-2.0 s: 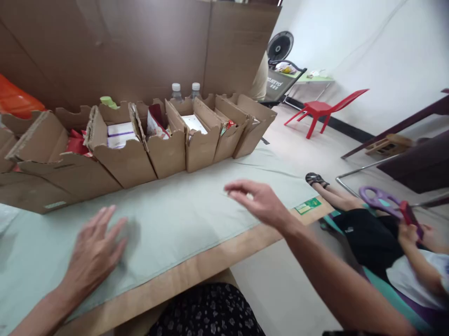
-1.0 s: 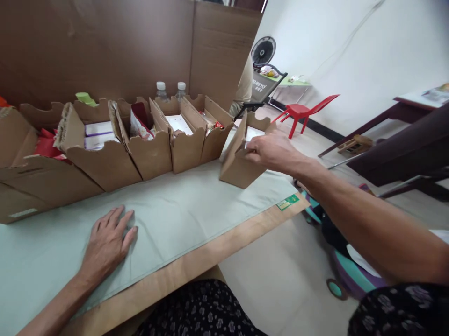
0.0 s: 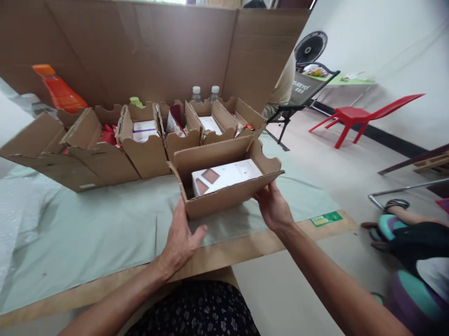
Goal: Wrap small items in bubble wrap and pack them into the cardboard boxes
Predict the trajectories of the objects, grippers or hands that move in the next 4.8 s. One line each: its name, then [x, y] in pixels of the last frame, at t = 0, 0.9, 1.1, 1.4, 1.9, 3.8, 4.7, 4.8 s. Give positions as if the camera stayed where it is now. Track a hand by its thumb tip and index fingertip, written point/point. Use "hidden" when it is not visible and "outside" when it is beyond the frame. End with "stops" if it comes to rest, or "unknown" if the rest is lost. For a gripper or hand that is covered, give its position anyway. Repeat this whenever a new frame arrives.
cardboard box holding a white and brown carton: [224, 179] [189, 162] [188, 162] [187, 162] [183, 165] stops
long bubble wrap sheet: [14, 219] [14, 219] [14, 219] outside outside [192, 207] [185, 231] [184, 232]
left hand: [201, 221]/[191, 199] [79, 245]/[73, 232] [12, 275]/outside outside outside [147, 233]/[143, 224] [115, 239]/[106, 250] [115, 240]/[102, 258]
right hand: [269, 175]/[249, 173] [205, 185]/[207, 184] unknown

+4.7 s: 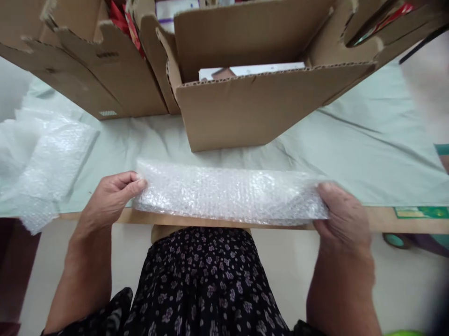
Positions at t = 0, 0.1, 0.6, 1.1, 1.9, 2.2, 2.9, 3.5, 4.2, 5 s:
long bubble wrap sheet: [230, 194] [227, 193] [208, 204] [217, 206] [226, 206] [223, 204] [220, 194] [220, 195] [219, 198] [221, 186]
left hand: [148, 183]/[141, 191] [149, 183]/[138, 197] [142, 178]/[129, 196] [126, 182]/[131, 195] [156, 179]/[159, 173] [158, 178]/[158, 172] [161, 180]/[157, 166] [171, 207]/[168, 179] [154, 218]/[163, 211] [161, 181]/[149, 173]
right hand: [314, 178]/[317, 193] [309, 176]/[310, 183] [284, 209]/[275, 202] [277, 187]/[283, 198] [314, 215]/[307, 179] [288, 200]/[286, 190] [308, 187]/[317, 171] [287, 208]/[294, 187] [300, 230]/[285, 221] [283, 184]/[295, 173]

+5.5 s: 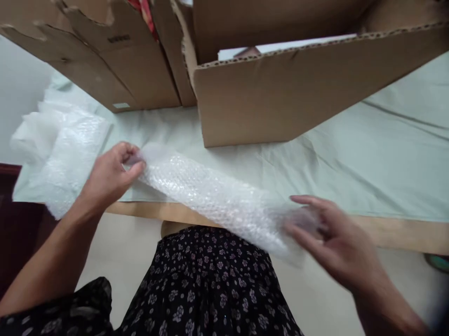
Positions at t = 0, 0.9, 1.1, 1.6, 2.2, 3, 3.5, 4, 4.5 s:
long bubble wrap sheet: [221, 201] [169, 173] [169, 153] [175, 154] [178, 166] [183, 170] [171, 189] [216, 212] hidden
left hand: [144, 163]/[140, 160] [149, 193]/[167, 163] [165, 188]/[151, 157] [167, 186]/[173, 178] [165, 197]/[169, 189] [168, 175]/[168, 166] [165, 197]/[171, 184] [208, 220]/[204, 175] [195, 97]/[204, 28]
right hand: [282, 221]/[285, 202] [195, 212]/[178, 193] [182, 158]/[186, 141] [191, 192]/[180, 180] [184, 188]/[183, 189] [191, 191]/[184, 178] [184, 194]/[176, 186] [207, 220]/[205, 195] unknown

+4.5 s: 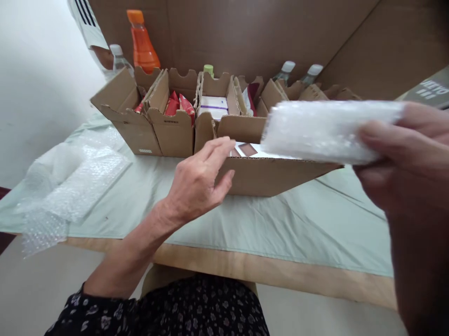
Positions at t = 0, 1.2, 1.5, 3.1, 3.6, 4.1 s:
cardboard box holding a white and brown carton: [263, 163] [255, 163] [254, 164] [329, 218] [447, 233] [438, 193]
long bubble wrap sheet: hidden [222, 147] [219, 150] [261, 218] hidden hidden
left hand: [225, 169]/[237, 145] [221, 165]/[226, 165] [222, 165]/[226, 165] [272, 268]/[254, 216] [299, 264]/[319, 250] [266, 232]/[277, 226]

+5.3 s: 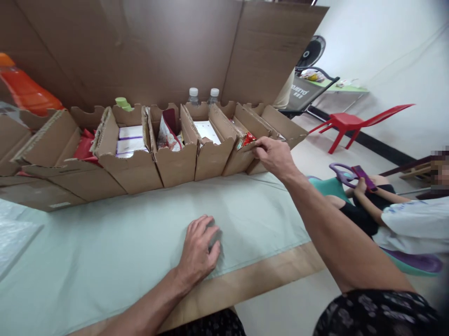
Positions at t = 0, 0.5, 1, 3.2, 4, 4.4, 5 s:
cardboard box holding red snack packets: [246, 140] [299, 229] [307, 235] [169, 185] stops
squarish bubble wrap sheet: [15, 243] [15, 243] [15, 243] [75, 283] [127, 313] [161, 279] [168, 280]
right hand: [255, 150]/[249, 148] [352, 279]/[339, 260] [306, 291]/[338, 264] [178, 273]/[175, 247] [128, 320]/[149, 312] [192, 266]/[198, 262] [199, 275]/[194, 278]

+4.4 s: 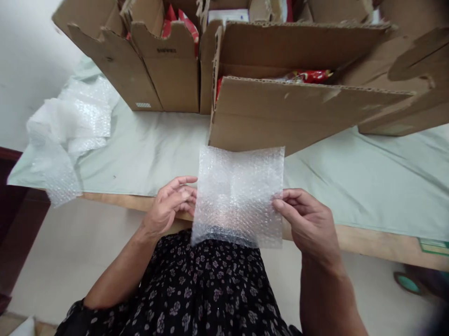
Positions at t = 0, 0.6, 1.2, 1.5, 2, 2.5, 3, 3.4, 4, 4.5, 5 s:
squarish bubble wrap sheet: [239, 196] [244, 199] [243, 196] [239, 196] [238, 197] [248, 201] [244, 197] [244, 200] [227, 199] [192, 201] [197, 186]
left hand: [191, 189]/[193, 182] [200, 192]/[202, 180] [211, 203]/[210, 203] [189, 200]/[187, 181] [195, 230]/[219, 210] [211, 201]/[209, 205] [208, 187]/[204, 181] [207, 188]/[203, 191] [193, 183]/[189, 182] [187, 222]/[182, 230] [194, 216]/[195, 219]
right hand: [274, 198]/[277, 198] [284, 208]/[279, 208] [279, 159]/[274, 155] [293, 186]/[288, 175] [281, 236]/[270, 224] [296, 222]/[289, 222] [280, 203]/[287, 196] [273, 199]/[279, 200] [262, 209]/[257, 201] [210, 161]/[198, 159] [218, 221]/[201, 211]

